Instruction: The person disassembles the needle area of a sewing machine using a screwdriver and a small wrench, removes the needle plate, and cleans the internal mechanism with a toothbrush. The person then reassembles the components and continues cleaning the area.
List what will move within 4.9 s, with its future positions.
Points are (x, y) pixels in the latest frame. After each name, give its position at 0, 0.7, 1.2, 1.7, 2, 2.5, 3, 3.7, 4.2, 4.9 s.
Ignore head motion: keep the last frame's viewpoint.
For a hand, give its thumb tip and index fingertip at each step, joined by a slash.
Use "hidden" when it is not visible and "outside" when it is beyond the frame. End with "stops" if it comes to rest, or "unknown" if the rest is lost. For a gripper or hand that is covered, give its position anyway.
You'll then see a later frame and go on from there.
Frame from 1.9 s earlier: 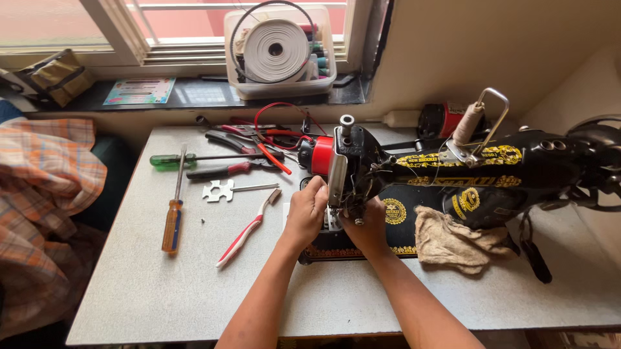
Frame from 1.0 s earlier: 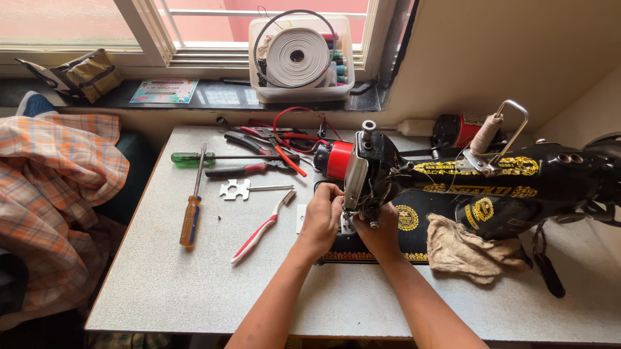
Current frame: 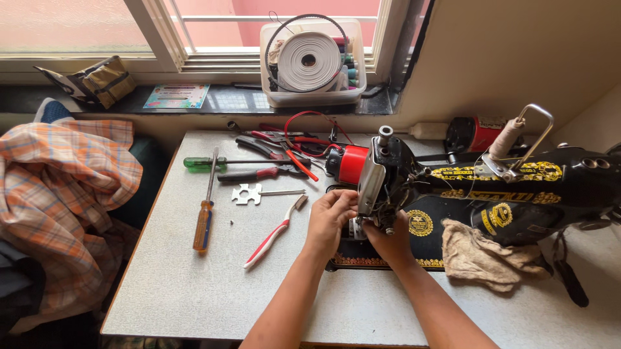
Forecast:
silver metal face plate: (370, 182) (370, 182) (370, 182) (370, 182) (370, 182) (373, 175) (314, 195) (68, 237) (150, 243) (158, 268)
left hand: (345, 191)/(354, 193) (331, 199)/(337, 193) (351, 201)/(354, 198) (315, 197)/(324, 195) (231, 234)/(231, 238) (383, 197)/(381, 147) (289, 185)/(307, 159) (85, 236)/(37, 229) (163, 235)/(128, 229) (268, 223)/(253, 216)
right hand: (364, 220)/(366, 211) (375, 201)/(383, 205) (372, 208)/(370, 202) (373, 201)/(377, 205) (373, 209)/(376, 214) (378, 204)/(382, 199) (371, 205)/(376, 206) (374, 203)/(382, 207) stops

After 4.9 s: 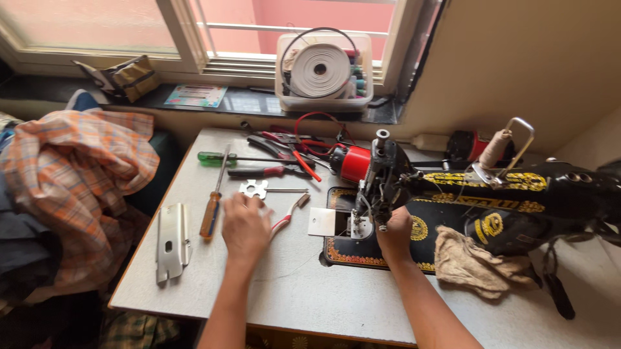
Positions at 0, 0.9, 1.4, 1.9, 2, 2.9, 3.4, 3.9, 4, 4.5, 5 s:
red and white toothbrush: (281, 223) (324, 203) (357, 207) (327, 208) (322, 199) (326, 187) (335, 215) (337, 223) (343, 227) (342, 242) (357, 225)
sewing machine handwheel: (611, 199) (611, 199) (611, 199) (611, 199) (611, 199) (611, 199) (611, 199) (611, 199) (611, 199) outside outside
left hand: (271, 216)/(257, 209) (329, 220)/(335, 207) (351, 213)/(359, 200) (325, 208)/(333, 198) (331, 196)/(340, 187) (330, 184)/(336, 174) (359, 224)/(358, 194) (359, 231)/(357, 200) (350, 243)/(354, 210) (343, 248)/(340, 229) (353, 238)/(352, 215)
right hand: (372, 207)/(378, 211) (377, 204)/(385, 203) (380, 206)/(386, 195) (378, 204)/(383, 201) (376, 203)/(384, 197) (378, 201)/(384, 201) (370, 201)/(379, 196) (407, 235)/(401, 232) (489, 226)/(483, 222) outside outside

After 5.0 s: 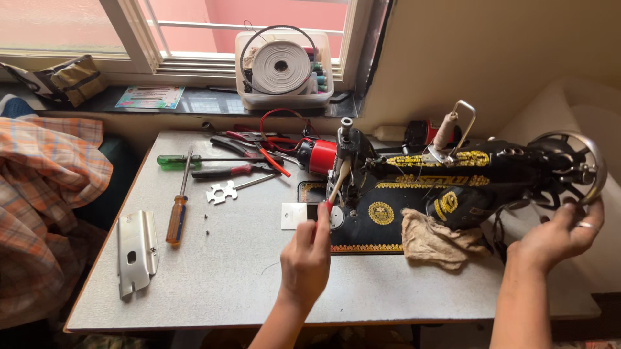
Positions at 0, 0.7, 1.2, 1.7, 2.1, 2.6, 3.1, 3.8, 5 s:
red and white toothbrush: (328, 206) (307, 207) (303, 201) (303, 203) (301, 199) (292, 201) (292, 205) (212, 283) (306, 183)
sewing machine handwheel: (568, 170) (543, 173) stops
left hand: (324, 226)/(322, 203) (296, 223)/(305, 204) (294, 213)/(302, 197) (292, 209)/(299, 205) (288, 211)/(294, 207) (283, 214)/(293, 198) (285, 219)/(292, 205) (207, 296)/(210, 276) (306, 203)/(303, 181)
right hand: (565, 205)/(590, 192) (359, 118)/(351, 121) (365, 118)/(358, 121) (361, 119)/(354, 122) (361, 121)/(356, 122) (363, 123)/(358, 122) (363, 122)/(356, 123) (367, 121)/(358, 123) (370, 121)/(363, 121)

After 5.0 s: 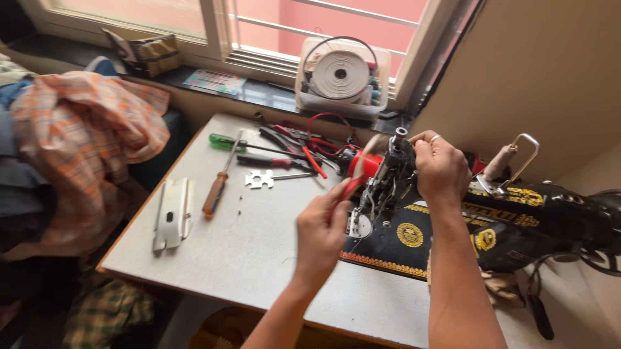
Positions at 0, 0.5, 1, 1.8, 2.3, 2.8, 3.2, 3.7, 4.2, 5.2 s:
red and white toothbrush: (349, 186) (349, 203) (330, 192) (356, 232) (353, 215) hidden hidden hidden hidden (332, 211)
left hand: (345, 205)/(346, 184) (345, 212)/(351, 201) (325, 196)/(332, 186) (354, 256)/(349, 231) (346, 230)/(350, 215) (356, 199)/(359, 204) (377, 188)/(378, 193) (377, 189)/(378, 196) (363, 189)/(362, 198) (323, 224)/(325, 208)
right hand: (422, 139)/(415, 139) (422, 141)/(412, 140) (420, 141)/(412, 143) (424, 140)/(413, 142) (422, 141)/(411, 141) (421, 140)/(410, 142) (421, 141)/(411, 142) (421, 142)/(412, 143) (422, 142)/(412, 144) (420, 148)/(405, 154)

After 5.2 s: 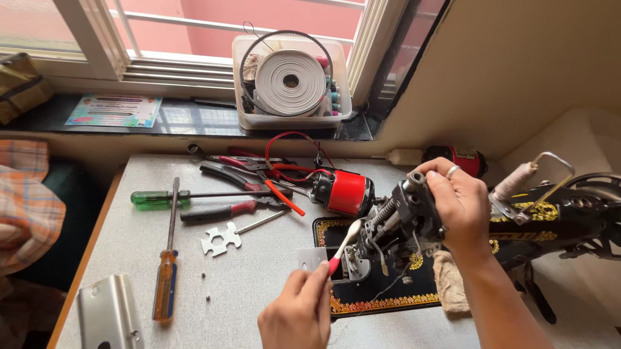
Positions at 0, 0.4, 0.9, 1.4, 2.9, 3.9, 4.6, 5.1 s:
red and white toothbrush: (333, 265) (320, 263) hidden hidden (382, 248) hidden (387, 254) hidden
left hand: (326, 284)/(324, 263) (314, 281)/(312, 261) (393, 278)/(379, 276) (402, 253)/(401, 259) (384, 280)/(380, 275) (405, 270)/(403, 265) (365, 271)/(365, 271) (380, 265)/(377, 269)
right hand: (435, 174)/(414, 180) (438, 171)/(416, 176) (436, 167)/(421, 167) (432, 164)/(421, 162) stops

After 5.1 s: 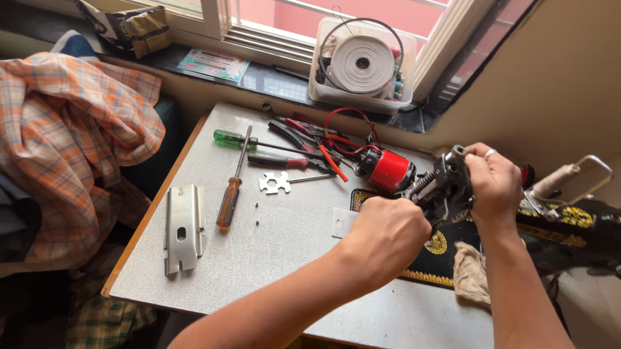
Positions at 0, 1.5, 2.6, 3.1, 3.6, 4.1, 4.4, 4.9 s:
red and white toothbrush: hidden hidden hidden hidden hidden (385, 217) (356, 236) (386, 220)
left hand: (406, 227)/(403, 230) (429, 209)/(428, 212) (418, 225)/(414, 226) (408, 225)/(409, 232) (416, 215)/(415, 221) (385, 211)/(383, 217) (346, 235)/(351, 231) (386, 226)/(384, 222)

